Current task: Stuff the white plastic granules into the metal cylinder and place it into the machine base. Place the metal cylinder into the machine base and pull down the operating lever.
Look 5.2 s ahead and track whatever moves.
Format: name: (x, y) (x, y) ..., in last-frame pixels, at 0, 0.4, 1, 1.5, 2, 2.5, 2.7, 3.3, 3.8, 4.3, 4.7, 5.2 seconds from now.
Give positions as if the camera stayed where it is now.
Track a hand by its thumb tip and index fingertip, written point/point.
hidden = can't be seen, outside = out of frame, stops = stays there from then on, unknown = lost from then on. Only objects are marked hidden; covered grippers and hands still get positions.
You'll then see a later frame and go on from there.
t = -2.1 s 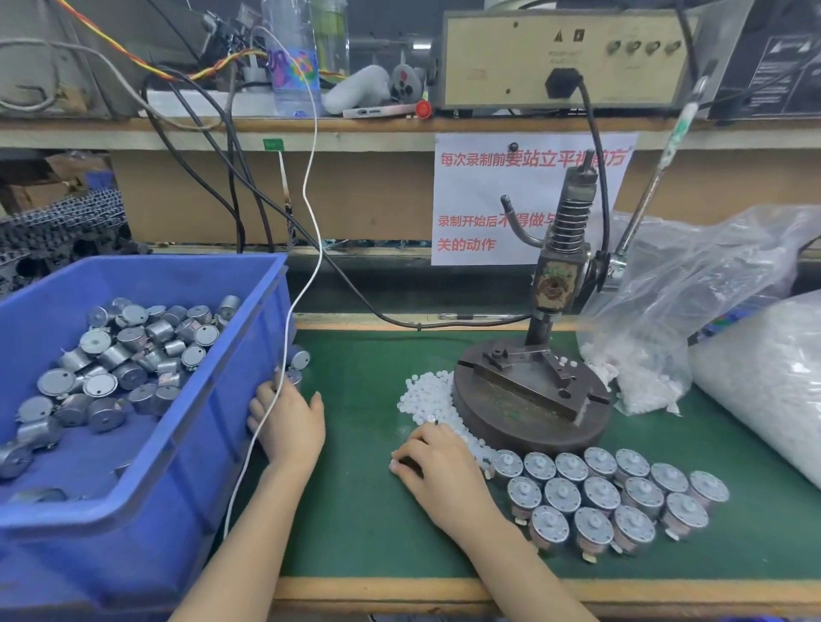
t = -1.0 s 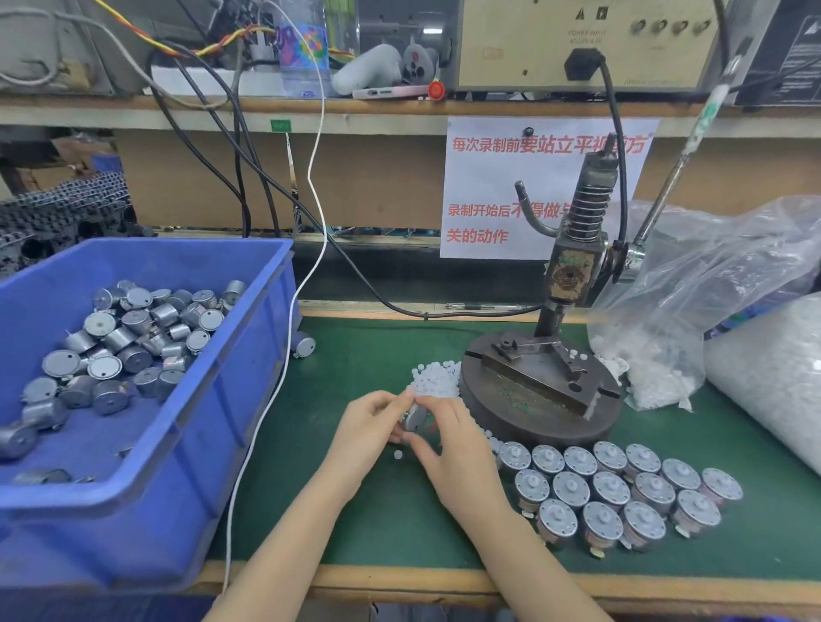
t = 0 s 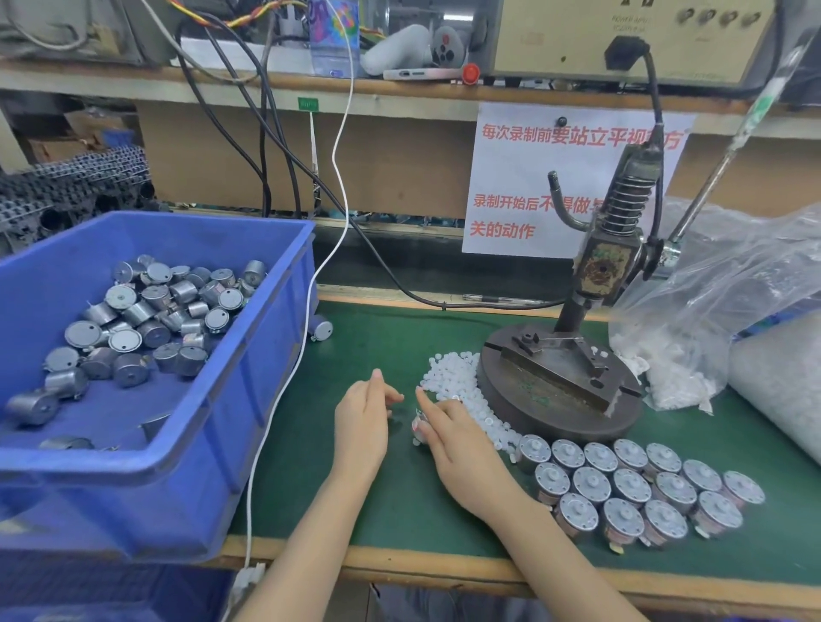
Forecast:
small metal cylinder: (421, 427) (407, 425) (450, 391) (451, 402) (438, 409) (487, 376) (539, 349) (570, 348) stops
left hand: (373, 371)/(402, 400) (382, 373)/(405, 405) (444, 405)/(455, 372) (443, 405)/(459, 382) (420, 384)/(431, 383) (395, 375)/(422, 387) (397, 376)/(426, 396) (399, 377)/(427, 405) (400, 378)/(427, 407) stops
right hand: (416, 418)/(412, 378) (405, 429)/(396, 386) (439, 395)/(440, 352) (458, 392)/(440, 376) (416, 422)/(419, 386) (474, 370)/(485, 355) (538, 343)/(540, 330) (570, 353)/(567, 323) (560, 357)/(569, 335) (547, 350)/(583, 316) (550, 348)/(586, 326) (674, 225)/(695, 188)

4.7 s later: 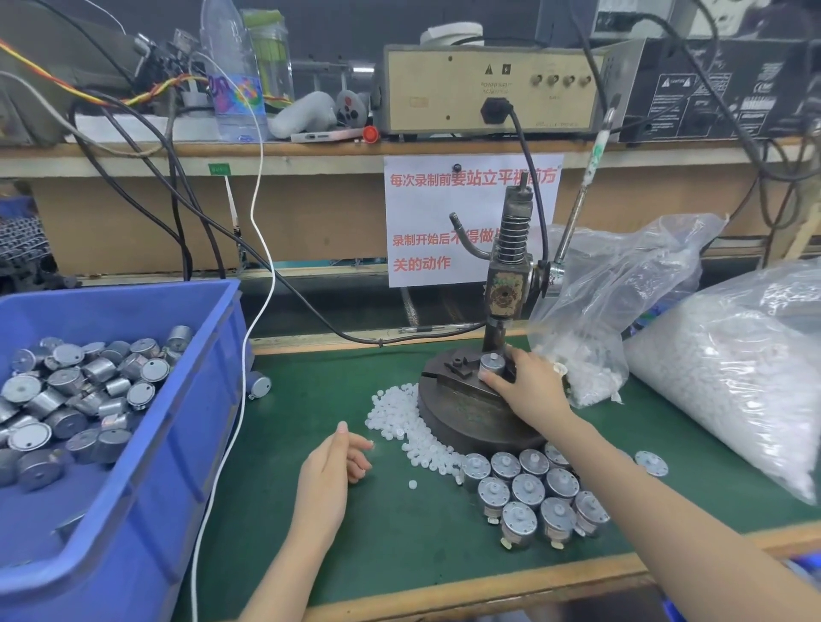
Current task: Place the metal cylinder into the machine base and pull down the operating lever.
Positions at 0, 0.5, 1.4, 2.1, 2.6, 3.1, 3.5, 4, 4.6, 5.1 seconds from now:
small metal cylinder: (491, 367) (492, 367) (492, 367) (527, 374) (579, 425) stops
small metal cylinder: (258, 386) (258, 386) (258, 386) (258, 386) (258, 386) (258, 386) (258, 386) (267, 378) (300, 387) (332, 396)
left hand: (340, 423)/(371, 449) (343, 424)/(372, 451) (345, 424)/(372, 450) (347, 426)/(372, 452) (351, 429)/(372, 451) (341, 441)/(362, 447) (296, 410)/(275, 385) (280, 395)/(258, 367) (279, 383)/(266, 381) (342, 392)/(343, 389)
right hand: (479, 368)/(508, 342) (555, 249)/(566, 217) (549, 344)/(545, 328) (513, 360)/(526, 354) (563, 418)/(568, 421) (378, 445)/(370, 419) (384, 447)/(387, 408) (375, 494)/(375, 474) (373, 495)/(373, 482) (378, 457)/(365, 446)

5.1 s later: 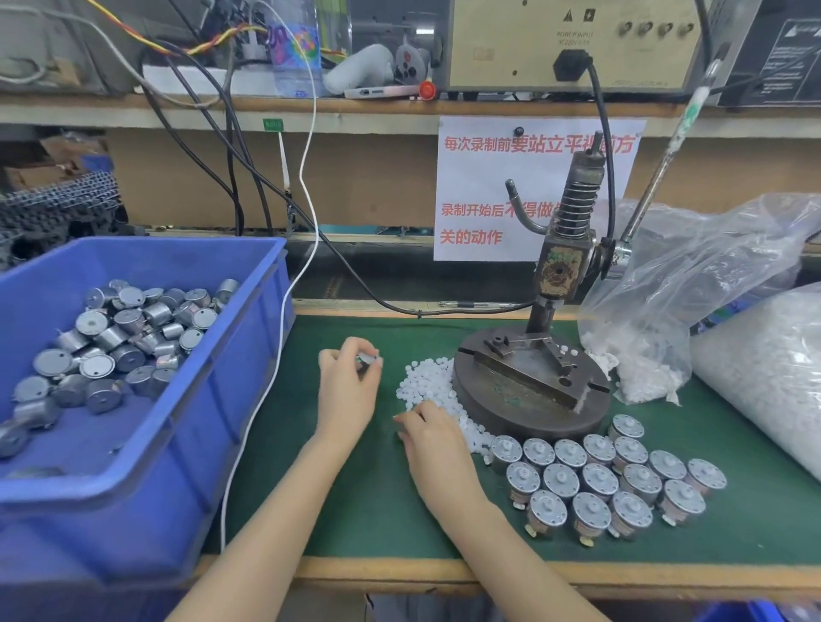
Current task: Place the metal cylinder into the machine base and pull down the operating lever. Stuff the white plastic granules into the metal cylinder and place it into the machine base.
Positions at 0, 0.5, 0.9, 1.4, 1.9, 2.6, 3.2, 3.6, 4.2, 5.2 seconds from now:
small metal cylinder: (366, 362) (365, 394) (368, 398) (395, 426) (386, 440) (385, 433) (410, 401) (421, 408) (417, 408) (534, 348)
left hand: (375, 359)/(376, 356) (390, 397)/(375, 393) (392, 400)/(359, 394) (400, 442)/(401, 406) (341, 437)/(360, 421) (348, 422)/(365, 420) (405, 399)/(427, 405) (412, 391)/(431, 394) (411, 405)/(421, 384) (394, 399)/(414, 394)
right hand: (406, 427)/(394, 415) (396, 431)/(383, 421) (405, 414)/(403, 383) (385, 422)/(384, 394) (388, 424)/(377, 391) (367, 442)/(358, 403) (405, 410)/(409, 379) (408, 418)/(416, 395) (407, 414)/(413, 384) (526, 351)/(541, 337)

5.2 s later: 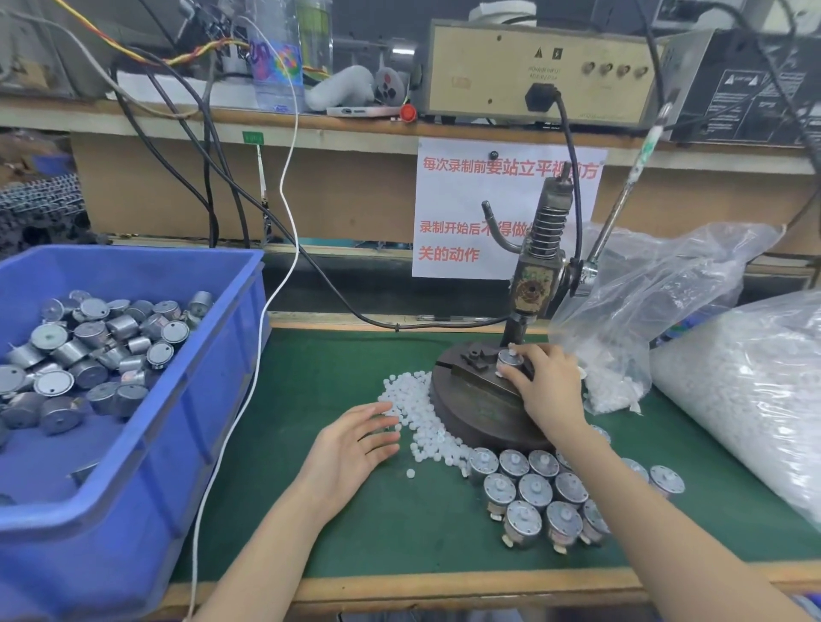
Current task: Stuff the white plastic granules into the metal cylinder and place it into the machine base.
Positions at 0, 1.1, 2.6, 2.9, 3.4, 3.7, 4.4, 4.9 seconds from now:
small metal cylinder: (509, 362) (511, 365) (645, 429) (703, 506) (642, 505) (640, 493) hidden hidden
metal press lever: (629, 186) (641, 206) (623, 190) stops
handful of metal cylinders: hidden hidden hidden (649, 491) (631, 480) (631, 476) (710, 469) outside
left hand: (375, 413)/(394, 408) (400, 438)/(409, 443) (470, 440)/(493, 447) (614, 472)/(613, 449) (622, 496)/(619, 450) (621, 495)/(614, 447) (619, 494)/(607, 452) (617, 494)/(603, 453)
right hand: (502, 364)/(515, 350) (585, 236)/(598, 219) (620, 427)/(633, 397) (672, 505)/(682, 478) (617, 513)/(621, 443) (611, 475)/(618, 449) (687, 447)/(690, 451) outside

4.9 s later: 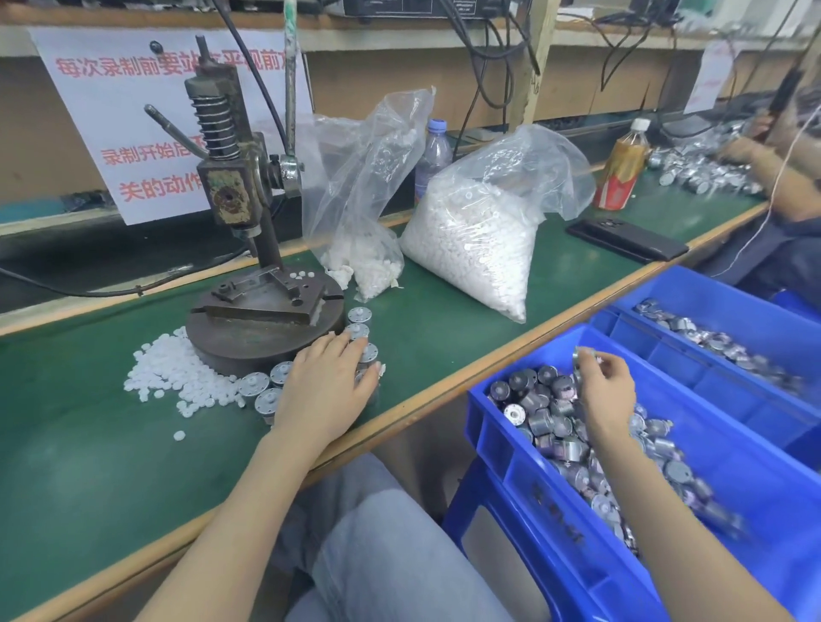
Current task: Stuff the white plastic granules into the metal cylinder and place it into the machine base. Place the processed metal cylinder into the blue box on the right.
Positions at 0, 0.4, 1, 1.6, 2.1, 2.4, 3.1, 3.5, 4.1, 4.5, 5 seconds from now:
handful of metal cylinders: (584, 372) (564, 378) (554, 378) hidden hidden hidden hidden hidden hidden hidden hidden
handful of metal cylinders: hidden hidden hidden (361, 376) (340, 385) (337, 393) (343, 378) (417, 328) (619, 403) (605, 387) hidden
left hand: (375, 358)/(364, 331) (374, 362)/(363, 335) (376, 360)/(365, 331) (319, 340)/(331, 338) (293, 337)/(317, 344) (297, 340)/(321, 349) (295, 349)/(315, 364) (313, 356)/(327, 373) (315, 357)/(330, 368) (318, 358)/(330, 372) (318, 360)/(327, 376)
right hand: (582, 348)/(583, 356) (554, 371)/(569, 371) (545, 382)/(564, 356) (351, 387)/(349, 336) (314, 418)/(322, 356) (308, 426)/(327, 376) (316, 387)/(339, 373) (385, 322)/(395, 328) (599, 391)/(611, 404) (588, 373)/(611, 386) (622, 382)/(650, 390)

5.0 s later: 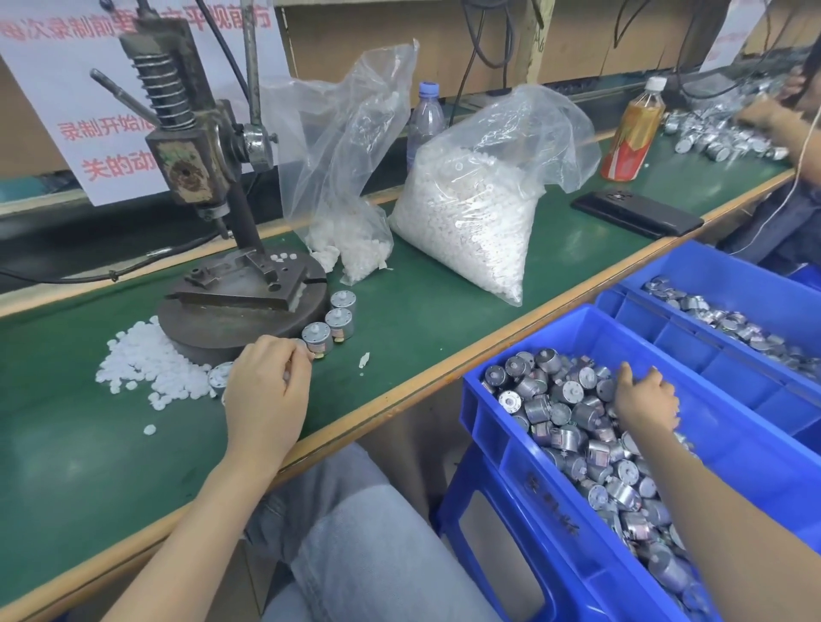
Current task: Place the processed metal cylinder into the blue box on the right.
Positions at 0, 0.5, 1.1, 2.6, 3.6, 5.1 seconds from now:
handful of metal cylinders: (332, 326) (332, 326) (334, 328) (583, 419) hidden hidden
handful of metal cylinders: hidden (282, 376) (282, 376) (282, 376) (265, 381) (297, 353)
left hand: (293, 348)/(305, 365) (250, 343)/(277, 349) (230, 349)/(254, 346) (232, 351)/(259, 347) (209, 358)/(237, 349) (278, 379)/(271, 356)
right hand: (625, 366)/(654, 374) (433, 331)/(428, 300) (314, 350)/(329, 292) (568, 433)/(582, 415) (247, 417)/(256, 337) (291, 356)/(303, 332)

